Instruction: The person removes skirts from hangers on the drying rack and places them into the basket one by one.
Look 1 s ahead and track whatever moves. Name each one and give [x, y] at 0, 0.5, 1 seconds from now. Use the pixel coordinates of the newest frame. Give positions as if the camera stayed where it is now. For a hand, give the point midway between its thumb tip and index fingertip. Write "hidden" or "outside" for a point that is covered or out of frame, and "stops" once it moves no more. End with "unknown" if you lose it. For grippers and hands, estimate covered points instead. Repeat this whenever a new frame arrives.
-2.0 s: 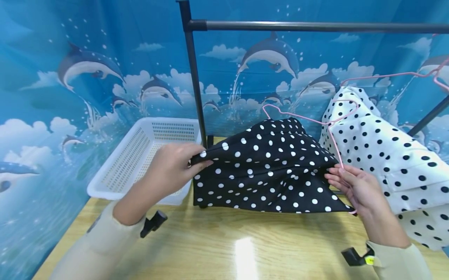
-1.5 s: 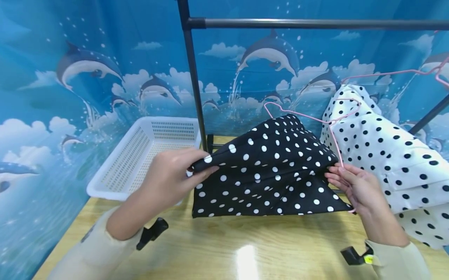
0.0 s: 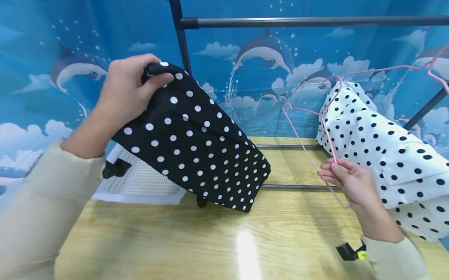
black skirt with white polka dots: [193, 142] [175, 135] [166, 127]
left hand: [165, 74] [150, 55] [135, 33]

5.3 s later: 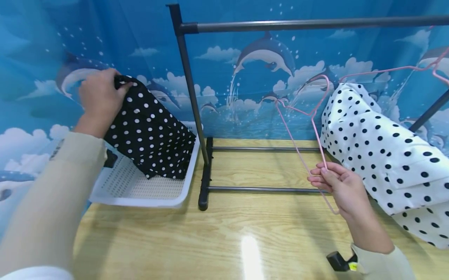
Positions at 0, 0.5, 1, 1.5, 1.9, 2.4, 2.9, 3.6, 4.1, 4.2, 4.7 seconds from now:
black skirt with white polka dots: [149, 134] [161, 142] [172, 150] [164, 144] [164, 145] [159, 150] [157, 154] [159, 154] stops
pink wire hanger: [314, 124] [310, 126] [312, 125] [308, 123] [306, 123] [300, 122] [295, 120] [283, 111] [274, 101] [271, 98] [267, 92]
left hand: [122, 79] [148, 105] [164, 142] [173, 163] [176, 169] [173, 180] [176, 188] [180, 193] [183, 192] [183, 190] [186, 152]
right hand: [318, 166] [314, 166] [316, 166] [312, 167] [311, 167] [307, 167] [301, 166] [291, 161] [283, 153] [282, 151] [276, 145]

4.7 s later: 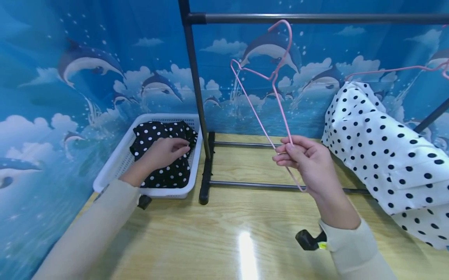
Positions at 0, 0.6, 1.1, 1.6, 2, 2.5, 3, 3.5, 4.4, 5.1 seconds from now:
pink wire hanger: [274, 88] [269, 81] [264, 74] [258, 69] [253, 70] [248, 70] [241, 76] [242, 77] [246, 74] [245, 74]
left hand: [189, 146] [195, 101] [198, 91] [201, 88] [203, 91] [203, 92] stops
right hand: [282, 142] [277, 136] [271, 130] [265, 124] [261, 123] [256, 119] [251, 121] [254, 120] [281, 117] [317, 119]

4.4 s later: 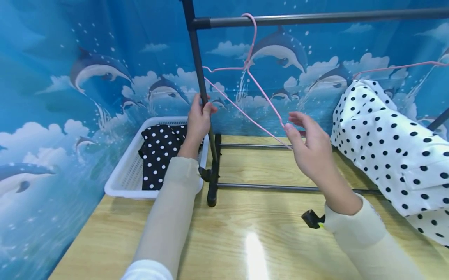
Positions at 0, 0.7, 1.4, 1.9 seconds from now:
right hand: [287, 118] [324, 119] [339, 126] [362, 124]

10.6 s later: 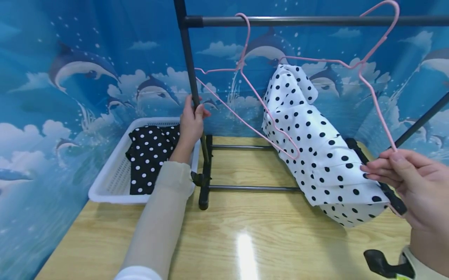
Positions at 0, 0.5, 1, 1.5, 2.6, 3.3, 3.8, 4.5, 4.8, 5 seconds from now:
white skirt with black polka dots: [318, 148] [307, 144] [299, 143] [293, 143] [289, 144] [288, 143] [285, 145] stops
pink wire hanger: [361, 72] [348, 72] [337, 73] [331, 75] [323, 76] [322, 74] [318, 76] [321, 75] stops
left hand: [201, 99] [201, 99] [201, 99] [201, 99] [196, 101] [221, 125] [232, 139] [242, 144] [245, 145] [248, 147]
right hand: [386, 155] [369, 156] [361, 158] [354, 158] [344, 158] [346, 158] [344, 159] [346, 159] stops

